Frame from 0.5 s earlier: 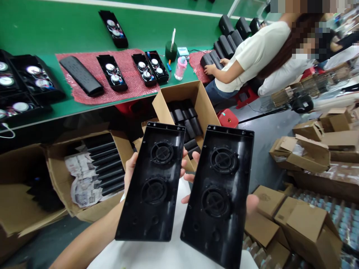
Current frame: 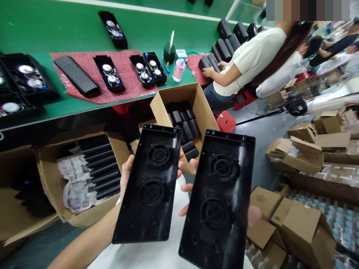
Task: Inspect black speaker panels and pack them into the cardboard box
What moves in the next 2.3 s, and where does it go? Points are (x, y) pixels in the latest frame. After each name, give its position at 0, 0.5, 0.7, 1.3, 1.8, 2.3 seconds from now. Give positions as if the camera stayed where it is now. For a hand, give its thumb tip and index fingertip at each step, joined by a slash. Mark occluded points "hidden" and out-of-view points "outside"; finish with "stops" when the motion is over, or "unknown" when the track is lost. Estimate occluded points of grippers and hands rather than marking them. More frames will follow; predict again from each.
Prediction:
black speaker panel: (149, 185) (166, 174) (168, 171) (193, 152) (205, 142) (201, 143)
black speaker panel: hidden (186, 172) (181, 175) (199, 151) (210, 139) (207, 137)
left hand: (133, 157)/(175, 153) (161, 173)/(172, 146) (170, 169)/(171, 144) (201, 147)/(195, 136) (209, 134)/(199, 126) (204, 134)/(194, 129)

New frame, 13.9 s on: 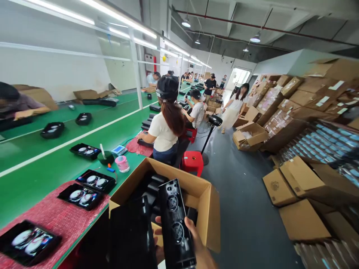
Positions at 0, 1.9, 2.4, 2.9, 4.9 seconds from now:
black speaker panel: hidden outside outside (142, 263) hidden
black speaker panel: (176, 223) hidden hidden (168, 247) hidden

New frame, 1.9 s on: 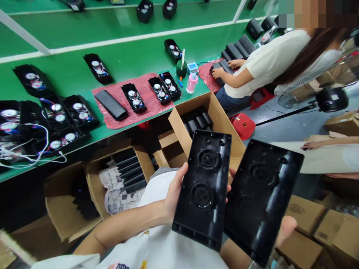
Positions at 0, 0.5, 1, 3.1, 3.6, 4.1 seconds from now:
black speaker panel: (203, 187) (197, 181) (204, 167) hidden hidden hidden
black speaker panel: (135, 188) (135, 188) (135, 188) (129, 186) (130, 183) (120, 176)
left hand: (192, 162)/(227, 177) (188, 158)/(218, 172) (207, 178)/(203, 153) (134, 185)/(136, 185) (133, 182)/(135, 182) (135, 181)/(131, 179)

